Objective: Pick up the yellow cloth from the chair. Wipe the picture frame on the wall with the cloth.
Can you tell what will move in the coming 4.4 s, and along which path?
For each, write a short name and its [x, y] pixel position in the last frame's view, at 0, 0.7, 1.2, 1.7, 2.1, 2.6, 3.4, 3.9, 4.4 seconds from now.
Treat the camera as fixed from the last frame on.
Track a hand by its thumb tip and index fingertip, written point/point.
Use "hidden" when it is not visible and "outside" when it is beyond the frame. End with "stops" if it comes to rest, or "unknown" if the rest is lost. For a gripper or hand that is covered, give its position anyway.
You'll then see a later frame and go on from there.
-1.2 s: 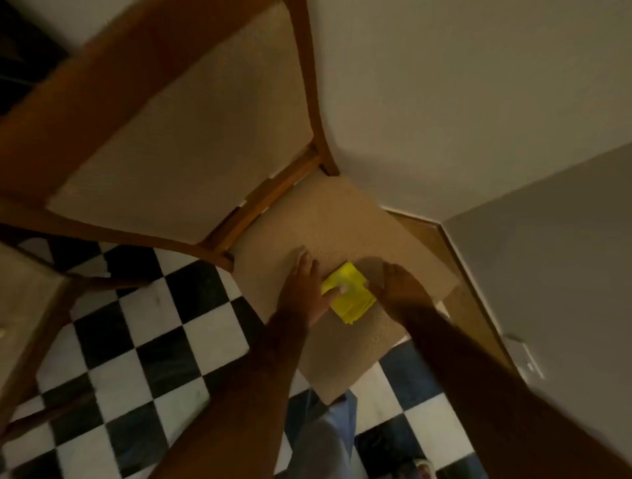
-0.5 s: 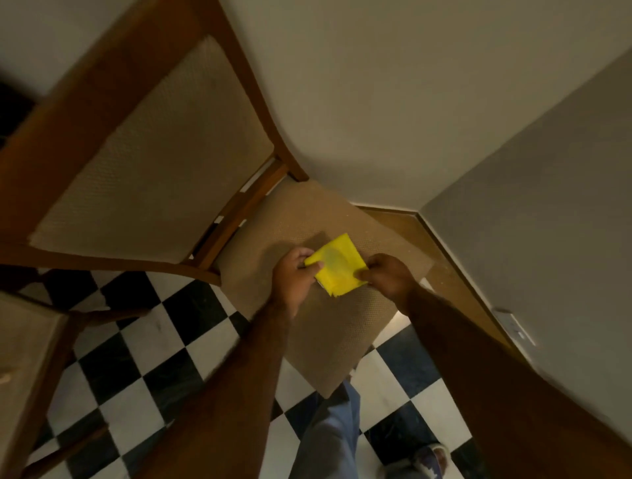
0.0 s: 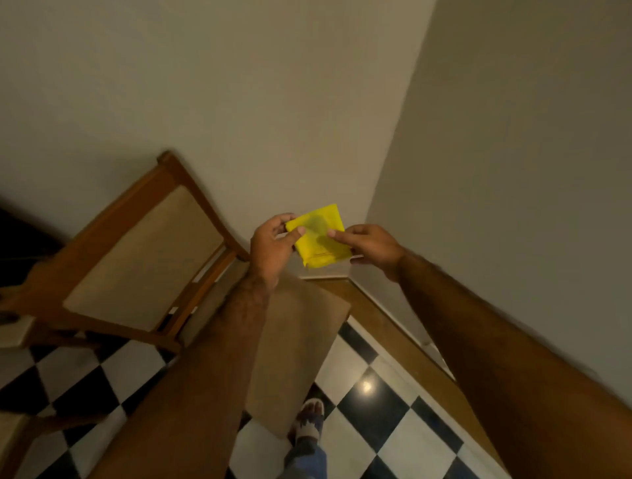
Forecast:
folded yellow cloth: [319, 236] outside hidden hidden hidden hidden hidden hidden hidden

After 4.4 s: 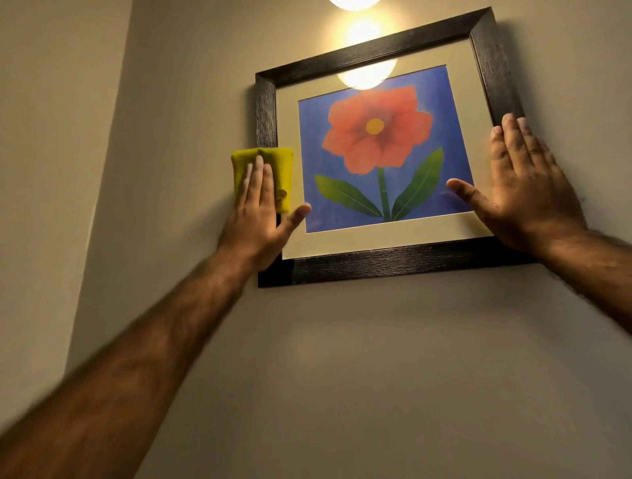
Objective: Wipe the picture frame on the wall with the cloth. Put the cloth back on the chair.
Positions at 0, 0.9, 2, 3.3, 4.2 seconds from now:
folded yellow cloth: [263, 180] [261, 130] [263, 216] outside hidden
left hand: [306, 205]/[264, 165] [303, 150]/[261, 121] [256, 204]/[248, 193] outside unknown
right hand: [455, 181]/[507, 125] [455, 181]/[506, 124] [456, 182]/[507, 126] outside unknown

